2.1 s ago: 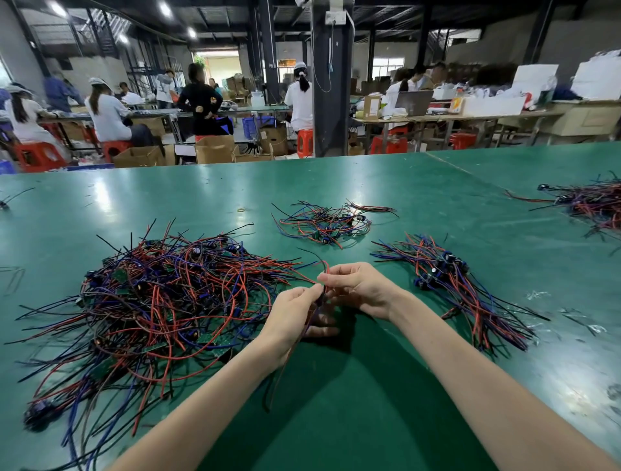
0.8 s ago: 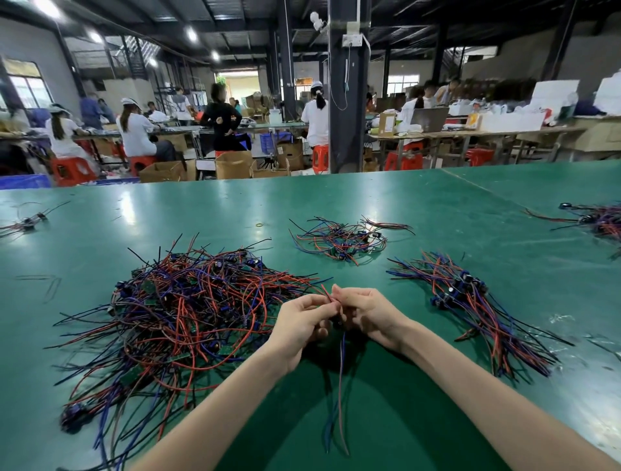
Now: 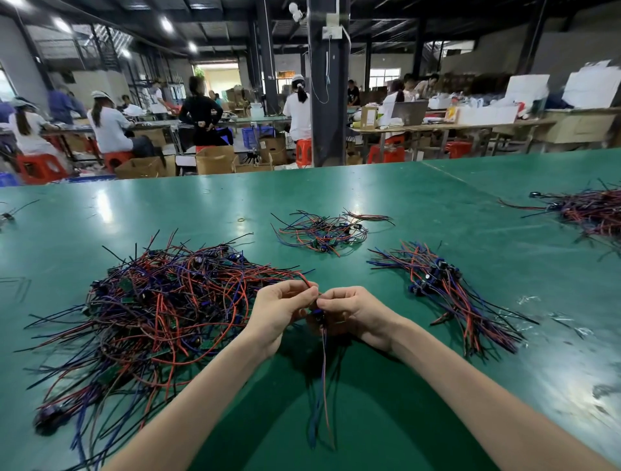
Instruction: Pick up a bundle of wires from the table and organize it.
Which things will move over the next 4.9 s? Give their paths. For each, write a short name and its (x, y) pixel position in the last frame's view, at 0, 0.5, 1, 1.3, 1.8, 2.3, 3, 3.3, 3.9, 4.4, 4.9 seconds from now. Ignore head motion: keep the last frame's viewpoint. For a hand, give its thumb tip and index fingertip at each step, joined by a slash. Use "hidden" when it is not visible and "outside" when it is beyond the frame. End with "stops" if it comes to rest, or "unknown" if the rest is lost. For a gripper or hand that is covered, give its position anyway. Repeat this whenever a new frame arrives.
small circuit module with red, black and blue wires: (319, 315) (321, 315) (328, 317) (327, 320) (329, 320) (327, 326) (335, 334) (339, 336) stops
left hand: (318, 290)/(318, 289) (316, 290)/(318, 286) (320, 292)/(321, 294) (310, 285)/(312, 291) (314, 286)/(311, 287) (303, 286)/(304, 283) (307, 283)/(306, 290) (306, 287)/(311, 284) (291, 268)/(295, 272) (292, 272)/(284, 281) (275, 263)/(278, 273)
right hand: (314, 307)/(313, 308) (315, 306)/(315, 310) (324, 310)/(322, 316) (317, 312)/(320, 323) (322, 309)/(324, 322) (317, 318)/(320, 328) (307, 300)/(308, 313) (309, 304)/(313, 317) (311, 305)/(313, 318) (307, 314)/(313, 324) (308, 311)/(310, 324)

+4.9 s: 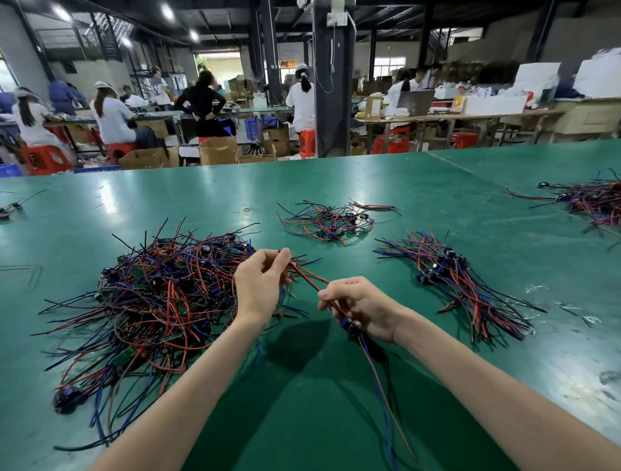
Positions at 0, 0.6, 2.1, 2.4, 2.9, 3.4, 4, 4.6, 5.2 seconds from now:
small circuit module with red, black and blue wires: (348, 324) (349, 326) (333, 317) (331, 319) (328, 317) (330, 305) (332, 297) (326, 316) (327, 316)
left hand: (286, 250)/(289, 260) (285, 251)/(290, 263) (264, 245)/(271, 255) (268, 245)/(269, 256) (282, 245)/(289, 251) (326, 283)/(331, 280) (321, 267)/(323, 268) (274, 251)/(274, 253) (259, 244)/(264, 251)
right hand: (318, 297)/(321, 310) (318, 300)/(324, 311) (327, 313)/(310, 309) (326, 316)/(307, 313) (321, 314)/(316, 301) (324, 303)/(329, 294) (327, 295)/(333, 288) (321, 314)/(327, 307) (321, 313)/(328, 305)

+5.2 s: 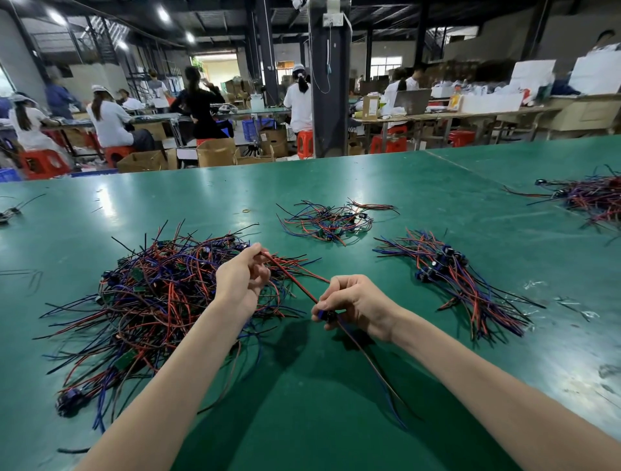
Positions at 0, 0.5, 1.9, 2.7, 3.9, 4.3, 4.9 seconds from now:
small circuit module with red, black and blue wires: (328, 316) (331, 318) (329, 321) (329, 322) (343, 284) (335, 283) (346, 282)
left hand: (260, 245)/(264, 252) (265, 250)/(274, 252) (267, 247)/(274, 256) (265, 255)/(273, 253) (350, 295)/(350, 302) (339, 296)/(342, 297) (343, 299)/(347, 299)
right hand: (322, 312)/(329, 304) (326, 316)/(332, 306) (325, 320)/(334, 308) (325, 320)/(334, 309) (338, 276)/(346, 268) (337, 276)/(333, 269) (344, 285)/(347, 277)

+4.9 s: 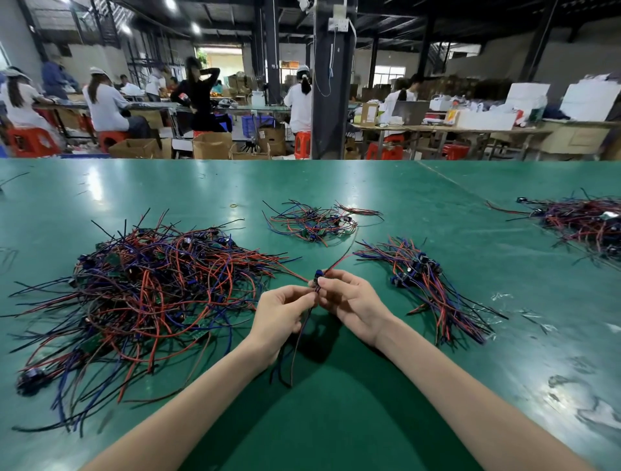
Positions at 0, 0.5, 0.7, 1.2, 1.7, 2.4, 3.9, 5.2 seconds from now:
small circuit module with red, black and blue wires: (319, 280) (322, 282) (322, 280) (320, 280) (318, 281) (318, 280) (353, 264) (359, 265)
left hand: (315, 296)/(319, 297) (317, 299)/(322, 302) (319, 300)/(325, 304) (317, 298)/(324, 305) (318, 298)/(324, 305) (319, 298)/(324, 306) (342, 316)/(343, 325) (348, 320)/(361, 330)
right hand: (317, 283)/(320, 275) (317, 296)/(320, 275) (318, 294)/(320, 275) (320, 294)/(319, 276) (318, 295)/(314, 274) (316, 293)/(318, 272) (345, 276)/(352, 258) (351, 276)/(356, 263)

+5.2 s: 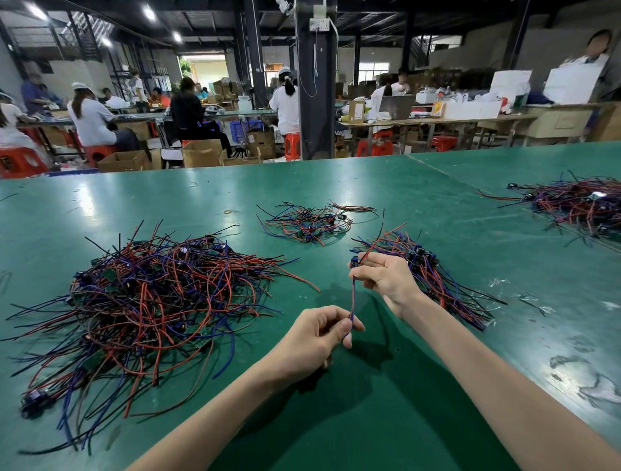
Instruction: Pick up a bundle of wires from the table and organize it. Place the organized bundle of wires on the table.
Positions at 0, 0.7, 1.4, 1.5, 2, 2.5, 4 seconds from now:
small circuit module with red, black and blue wires: (355, 263) (345, 267) (351, 262) (356, 262) (358, 250) (354, 255) hidden
left hand: (348, 319)/(361, 327) (353, 320)/(356, 327) (346, 319)/(353, 331) (343, 318)/(351, 334) (338, 329)/(337, 343) (356, 324)/(351, 351) (263, 283)/(267, 271)
right hand: (348, 275)/(353, 262) (341, 275)/(344, 254) (351, 268)/(348, 254) (353, 263)/(347, 258) (356, 251)/(349, 244) (354, 257)/(342, 250) (395, 278)/(388, 261)

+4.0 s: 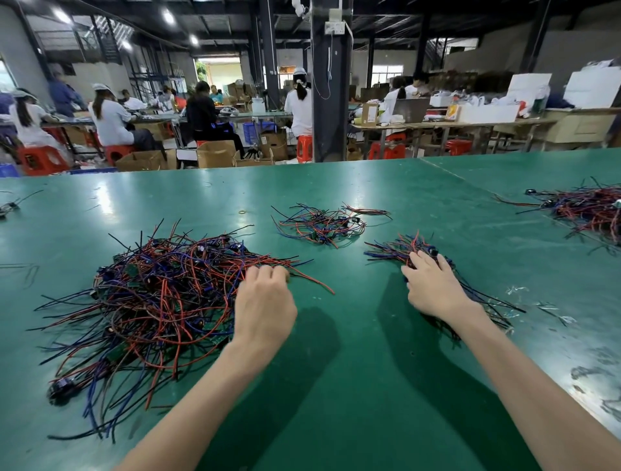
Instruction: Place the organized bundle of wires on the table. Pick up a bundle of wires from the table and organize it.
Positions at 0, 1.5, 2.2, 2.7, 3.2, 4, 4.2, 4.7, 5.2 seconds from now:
small circuit module with red, black and blue wires: hidden hidden (257, 225) (323, 296) (332, 299) (329, 315) (324, 316) (319, 310) (319, 311)
left hand: (279, 282)/(283, 270) (192, 248)/(197, 243) (261, 228)/(264, 221) (321, 292)/(326, 301) (330, 308)/(328, 305) (327, 294)/(330, 295) (323, 295)/(325, 290) (310, 287)/(312, 286) (312, 292)/(309, 293)
right hand: (409, 281)/(402, 263) (355, 290)/(346, 284) (353, 289)/(345, 280) (327, 296)/(322, 290) (334, 288)/(328, 288) (322, 302)/(317, 304) (319, 305)/(316, 307) (317, 313)/(318, 295) (318, 317)/(318, 293)

